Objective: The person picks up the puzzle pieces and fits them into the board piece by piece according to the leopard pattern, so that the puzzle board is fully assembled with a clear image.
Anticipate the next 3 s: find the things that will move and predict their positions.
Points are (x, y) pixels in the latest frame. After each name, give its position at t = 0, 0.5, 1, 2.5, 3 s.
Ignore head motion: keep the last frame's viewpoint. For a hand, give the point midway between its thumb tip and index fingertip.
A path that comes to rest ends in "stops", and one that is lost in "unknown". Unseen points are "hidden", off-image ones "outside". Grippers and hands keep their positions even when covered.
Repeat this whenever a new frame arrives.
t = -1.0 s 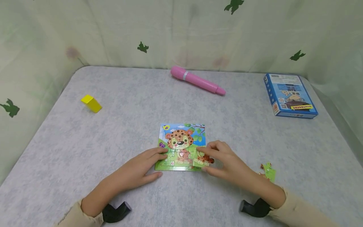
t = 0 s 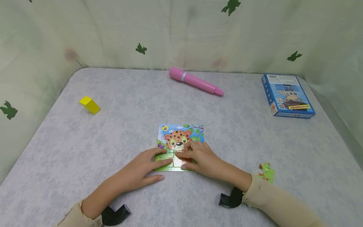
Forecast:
green puzzle piece: (267, 172) (267, 172) (267, 172) (252, 166) (203, 161)
right hand: (173, 161) (190, 157) (247, 160) (247, 166) (203, 160)

